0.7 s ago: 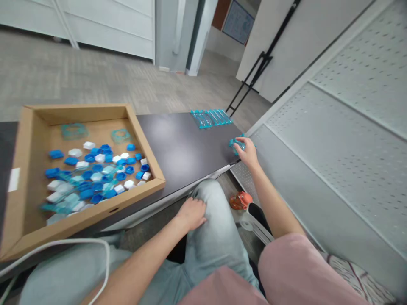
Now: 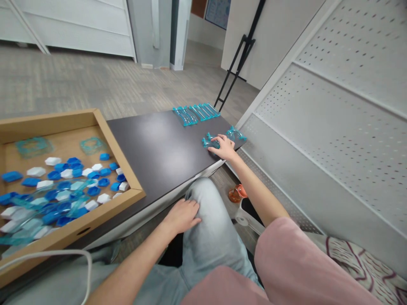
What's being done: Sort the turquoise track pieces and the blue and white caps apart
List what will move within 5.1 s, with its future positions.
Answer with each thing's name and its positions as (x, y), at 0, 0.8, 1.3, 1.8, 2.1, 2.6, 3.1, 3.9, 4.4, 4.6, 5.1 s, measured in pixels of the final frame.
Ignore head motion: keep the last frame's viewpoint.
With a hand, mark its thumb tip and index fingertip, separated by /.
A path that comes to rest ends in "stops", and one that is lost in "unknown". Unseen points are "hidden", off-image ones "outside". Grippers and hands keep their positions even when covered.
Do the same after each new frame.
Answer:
curved turquoise track piece: (212, 142) (188, 146) (77, 132) (49, 146) (44, 145) (49, 137) (56, 138) (66, 137) stops
curved turquoise track piece: (236, 135) (236, 135) (236, 135) (236, 135) (236, 135) (236, 135) (236, 135) (234, 136) (228, 135) (224, 137) (194, 125)
left hand: (198, 219)/(198, 214) (202, 219)/(198, 211) (204, 218)/(198, 212) (202, 215)/(196, 210) (205, 216)/(199, 209) (203, 211)/(199, 207) (203, 214)/(198, 209) (191, 214)/(192, 212) (192, 216)/(193, 212) (196, 218)/(194, 211) (198, 217)/(196, 212)
right hand: (208, 149)/(210, 141) (187, 146)/(191, 144) (91, 142)/(96, 130) (61, 142)/(65, 132) (90, 144)/(89, 147) (62, 164)/(51, 144) (81, 144)/(81, 132) (234, 134)/(240, 130) (223, 136)/(227, 135) (217, 136)/(224, 137) (183, 124)/(189, 122)

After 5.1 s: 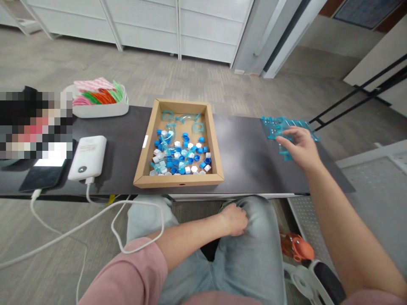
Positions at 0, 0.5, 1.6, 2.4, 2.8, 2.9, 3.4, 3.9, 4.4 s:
curved turquoise track piece: (286, 142) (192, 127) stops
wavy turquoise track pieces: (273, 127) (273, 127) (273, 127) (265, 129) (246, 110) (215, 107) (182, 108) (187, 115) (187, 115)
right hand: (273, 137)/(281, 137) (185, 132)/(189, 122) (261, 137)/(272, 128) (265, 139)/(268, 129) (246, 125)/(244, 108) (221, 121)/(217, 105) (190, 116)/(182, 105) (205, 157)/(200, 142) (285, 137)/(300, 129)

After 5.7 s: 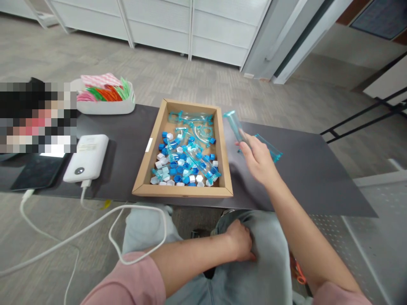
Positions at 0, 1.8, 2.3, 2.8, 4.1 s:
straight turquoise track piece: (267, 147) (267, 147) (267, 147) (249, 153) hidden
straight turquoise track piece: (271, 147) (271, 147) (271, 147) (271, 147) (260, 153)
right hand: (238, 145)/(231, 130) (226, 151)/(220, 138) (265, 158)/(263, 148) (263, 158)/(258, 148) (260, 155)/(261, 147)

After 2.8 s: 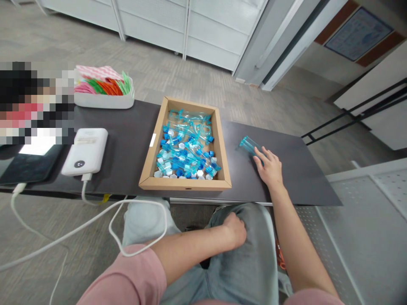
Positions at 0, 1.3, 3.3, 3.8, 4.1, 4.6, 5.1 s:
left hand: (240, 236)/(243, 240) (246, 245)/(243, 234) outside unknown
right hand: (255, 156)/(250, 147) (252, 153)/(253, 147) (265, 164)/(267, 157) (268, 165)/(269, 158) (268, 165)/(270, 158) (269, 166)/(269, 158) (271, 167)/(270, 159)

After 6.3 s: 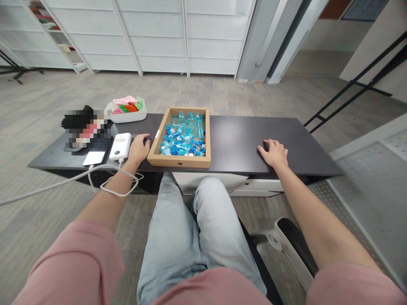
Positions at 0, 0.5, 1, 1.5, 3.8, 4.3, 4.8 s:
right hand: (259, 146)/(261, 141) (259, 146)/(259, 143) (262, 147)/(262, 144) (262, 148)/(264, 144) (300, 136)/(297, 139) (305, 131)/(302, 133) (317, 126)/(319, 128)

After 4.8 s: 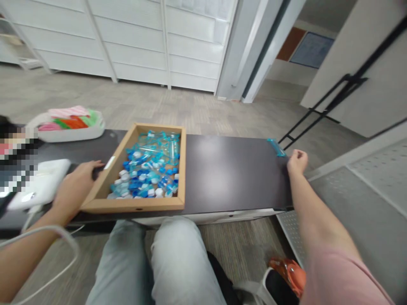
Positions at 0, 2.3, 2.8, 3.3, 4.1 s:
right hand: (293, 149)/(295, 152) (241, 144)/(242, 148) (202, 148)/(203, 146) (158, 163)/(167, 165) (161, 163)/(164, 159)

